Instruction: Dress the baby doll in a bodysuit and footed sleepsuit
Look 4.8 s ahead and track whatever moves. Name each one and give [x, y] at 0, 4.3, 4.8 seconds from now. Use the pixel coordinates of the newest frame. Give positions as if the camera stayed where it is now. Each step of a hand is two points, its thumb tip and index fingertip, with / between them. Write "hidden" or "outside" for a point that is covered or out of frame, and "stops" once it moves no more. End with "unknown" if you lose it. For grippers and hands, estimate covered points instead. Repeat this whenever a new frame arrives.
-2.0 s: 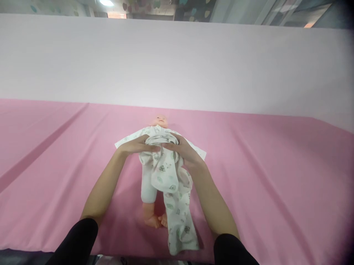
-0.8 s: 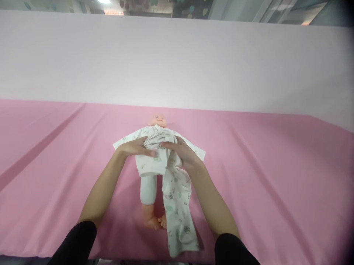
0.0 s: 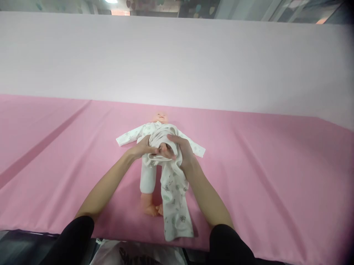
white patterned baby pants: [170, 173] [154, 182] [160, 189]
baby doll: [158, 149] [152, 158] [153, 156]
right hand: [164, 136]/[164, 152] [146, 198]/[149, 186] [139, 202]/[146, 186]

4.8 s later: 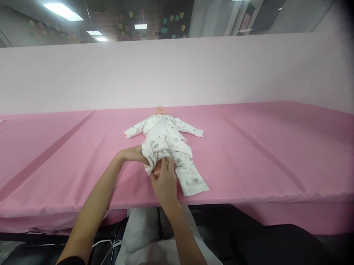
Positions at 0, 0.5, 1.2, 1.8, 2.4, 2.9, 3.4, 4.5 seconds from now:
white patterned baby pants: [172, 155] [169, 155] [183, 150] [174, 162] [172, 160] [173, 163] [173, 163] [168, 166]
left hand: [149, 165]/[160, 149] [146, 139]/[148, 136] [169, 157]/[178, 150] [163, 153]/[173, 142] [166, 142]/[164, 132] [170, 150]/[170, 146] [168, 147]/[167, 144] [168, 151]/[169, 146]
right hand: [155, 170]/[160, 155] [157, 176]/[154, 164] [173, 160]/[170, 153] [171, 153]/[165, 144] [171, 148]/[167, 139] [169, 145]/[167, 145] [170, 146]/[167, 142] [171, 139]/[168, 141]

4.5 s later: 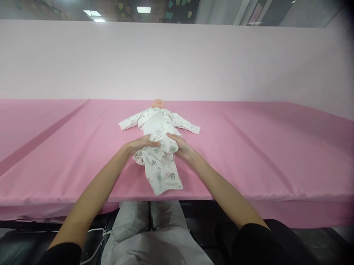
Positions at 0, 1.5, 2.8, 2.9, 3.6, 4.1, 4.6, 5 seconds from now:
white patterned baby pants: [160, 161] [161, 155] [160, 151] stops
left hand: [161, 146]/[162, 141] [163, 149]/[166, 140] [155, 146]/[164, 138] [159, 143]/[165, 137] [157, 144]/[163, 142] [164, 143]/[162, 140] [164, 147]/[164, 138] [155, 135]/[163, 128]
right hand: [165, 134]/[162, 136] [164, 140]/[163, 136] [165, 144]/[161, 136] [165, 143]/[163, 135] [168, 144]/[161, 135] [167, 146]/[162, 130] [164, 156]/[159, 138] [165, 159]/[164, 141]

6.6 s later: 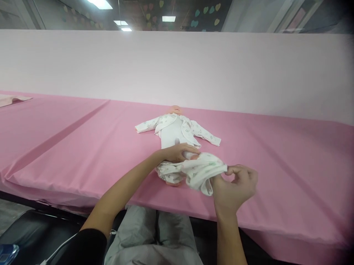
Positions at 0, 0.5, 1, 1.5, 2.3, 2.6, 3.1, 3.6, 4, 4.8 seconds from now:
white patterned baby pants: [191, 170] [185, 168] [182, 162] [179, 166] [180, 165] [181, 166] [180, 164] [180, 164] [180, 164] [182, 163]
white long-sleeved baby top: [176, 126] [176, 126] [176, 126] [176, 126] [176, 126] [176, 126] [175, 125] [176, 124] [190, 126] [193, 112]
left hand: [194, 166]/[203, 160] [197, 162]/[194, 159] [192, 157]/[193, 157] [185, 159]/[193, 148] [181, 152]/[182, 150] [168, 168]/[167, 161] [169, 131]/[169, 131] [165, 119]/[170, 118] [151, 119]/[152, 121] unknown
right hand: [220, 171]/[225, 175] [200, 175]/[196, 167] [197, 168]/[199, 161] [197, 168]/[198, 165] [193, 175]/[201, 165] [197, 184]/[197, 171] [178, 129]/[179, 124] [185, 124]/[179, 120] [216, 126]/[211, 123] [186, 146]/[189, 148]

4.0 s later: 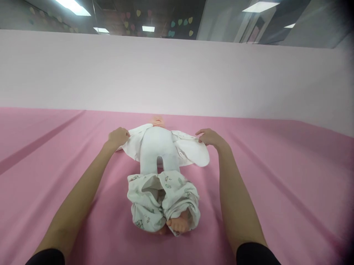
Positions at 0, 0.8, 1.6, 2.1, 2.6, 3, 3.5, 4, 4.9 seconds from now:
white patterned baby pants: [163, 199] [164, 197] [163, 193] [164, 188] [164, 189] [165, 187] [162, 181] [163, 181] [163, 184]
white long-sleeved baby top: [171, 141] [170, 133] stops
right hand: [200, 139]/[194, 135] [167, 173]/[170, 176] [165, 175]/[169, 173] [166, 162]/[164, 160] [165, 161]/[168, 159] [164, 153]/[169, 153] [164, 141]/[171, 144] [164, 138]/[173, 141] [185, 161]/[179, 162]

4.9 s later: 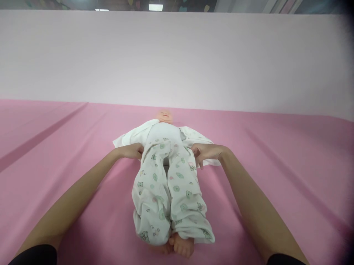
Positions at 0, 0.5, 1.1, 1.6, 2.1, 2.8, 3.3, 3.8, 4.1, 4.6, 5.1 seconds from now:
white patterned baby pants: [169, 189] [169, 189] [165, 190] [163, 193] [163, 192] [166, 194] [167, 201] stops
white long-sleeved baby top: [181, 135] [181, 135] [181, 135] [181, 135] [181, 135] [181, 135] [182, 137] [183, 139] [167, 137] [164, 141] [166, 142]
left hand: [142, 160]/[141, 162] [144, 159]/[142, 159] [143, 156]/[141, 155] [138, 143]/[143, 143] [148, 139]/[146, 139] [144, 139]/[148, 139] [139, 138]/[136, 130] [138, 131]/[140, 122] [165, 155]/[173, 150] [162, 128]/[165, 126] [163, 124]/[167, 125]
right hand: [196, 167]/[189, 167] [191, 163]/[187, 164] [189, 157]/[188, 159] [189, 148]/[187, 148] [183, 141]/[185, 144] [187, 149]/[184, 147] [189, 140]/[192, 136] [201, 134]/[206, 135] [176, 143]/[175, 141] [170, 132]/[167, 128] [176, 133]/[167, 125]

